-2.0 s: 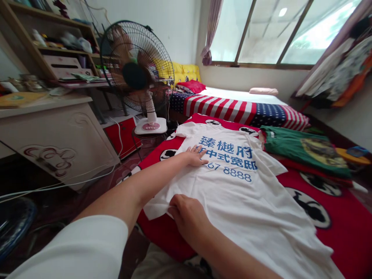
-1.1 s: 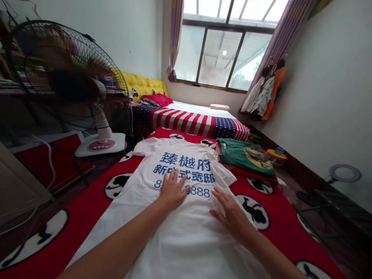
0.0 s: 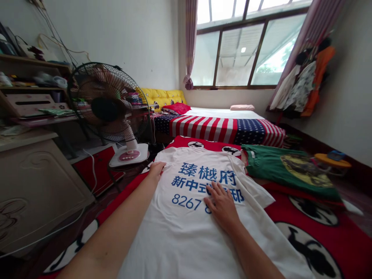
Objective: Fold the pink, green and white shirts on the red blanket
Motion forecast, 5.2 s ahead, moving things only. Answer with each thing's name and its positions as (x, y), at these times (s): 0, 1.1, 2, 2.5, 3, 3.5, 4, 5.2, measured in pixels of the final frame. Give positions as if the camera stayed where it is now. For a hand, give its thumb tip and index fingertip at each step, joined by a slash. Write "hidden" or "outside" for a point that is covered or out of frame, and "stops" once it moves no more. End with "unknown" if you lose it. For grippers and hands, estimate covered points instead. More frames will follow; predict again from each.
white T-shirt with blue print: (195, 213) (201, 236) (197, 231) (217, 242) (224, 266) (220, 268) (223, 234) (219, 215)
left hand: (166, 157)/(165, 158) (149, 241)/(141, 237) outside/(151, 266) outside outside outside (222, 211)/(224, 208) (208, 169)/(206, 165)
right hand: (206, 197)/(207, 186) (204, 185)/(203, 180) (201, 152)/(203, 152) unknown

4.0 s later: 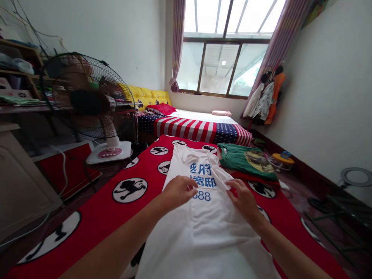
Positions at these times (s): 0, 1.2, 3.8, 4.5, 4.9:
white T-shirt with blue print: (198, 209) (196, 196) (189, 184) stops
left hand: (197, 190)/(199, 189) (189, 161)/(187, 159) (185, 150)/(183, 147) (179, 150)/(179, 144) (178, 152)/(176, 143)
right hand: (228, 190)/(225, 185) (200, 171)/(198, 165) (213, 155)/(211, 153) (206, 148)/(207, 150) unknown

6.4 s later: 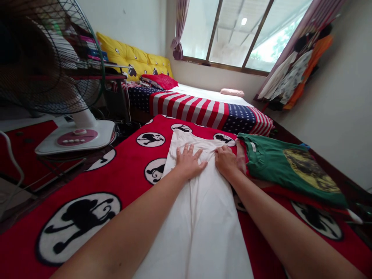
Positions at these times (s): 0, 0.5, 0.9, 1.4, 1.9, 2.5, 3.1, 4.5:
white T-shirt with blue print: (198, 201) (198, 202) (198, 202) (196, 202) (192, 202) (193, 202) (192, 201) outside
right hand: (219, 153)/(217, 153) (224, 153)/(222, 152) (223, 153)/(227, 151) (213, 153)/(216, 145) (207, 157)/(209, 149) unknown

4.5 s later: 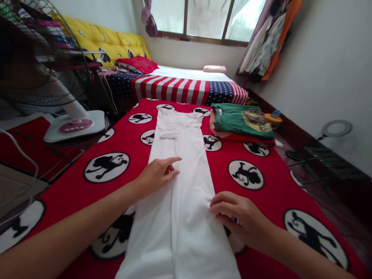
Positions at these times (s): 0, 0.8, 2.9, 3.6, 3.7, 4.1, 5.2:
white T-shirt with blue print: (180, 182) (178, 186) (179, 162) (178, 165) (179, 165) (178, 163) (180, 167)
left hand: (178, 171)/(182, 160) (146, 215)/(158, 216) (161, 124)/(161, 128) (166, 132)/(164, 126) (165, 130)/(166, 124) (173, 134)/(178, 130) (178, 137)/(170, 129)
right hand: (219, 212)/(210, 214) (233, 233)/(218, 233) (200, 134)/(199, 134) (198, 141)/(199, 138) (199, 138)/(199, 135) (181, 149)/(176, 138) (188, 137)/(199, 130)

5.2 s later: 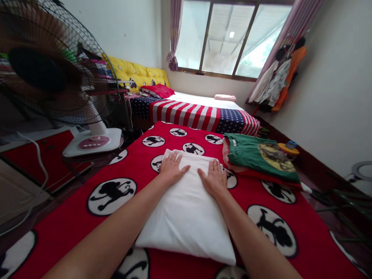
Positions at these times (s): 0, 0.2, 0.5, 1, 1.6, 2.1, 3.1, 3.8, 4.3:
left hand: (190, 167)/(182, 156) (184, 161)/(180, 152) (169, 153)/(169, 152) (174, 153)/(173, 153) (193, 169)/(187, 158) (196, 179)/(197, 166) (139, 242)/(153, 251) (187, 205)/(189, 186) outside/(199, 242)
right hand: (200, 169)/(212, 161) (200, 169)/(212, 161) (197, 170)/(206, 157) (164, 202)/(165, 182) (197, 167)/(207, 160) (196, 176)/(200, 163) (233, 258)/(229, 270) (194, 207)/(196, 186) (208, 196)/(204, 198)

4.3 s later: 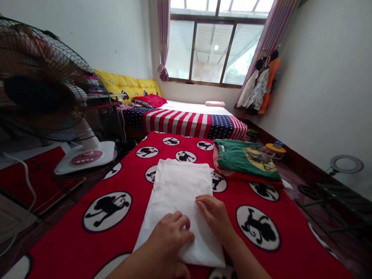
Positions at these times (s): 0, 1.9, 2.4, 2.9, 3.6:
white T-shirt with blue print: (181, 205) (174, 185) (158, 147) (210, 233) (214, 239)
right hand: (199, 200)/(195, 203) (201, 204)/(160, 223) (217, 152)/(202, 150) (256, 208)/(258, 204) (256, 236)/(256, 207)

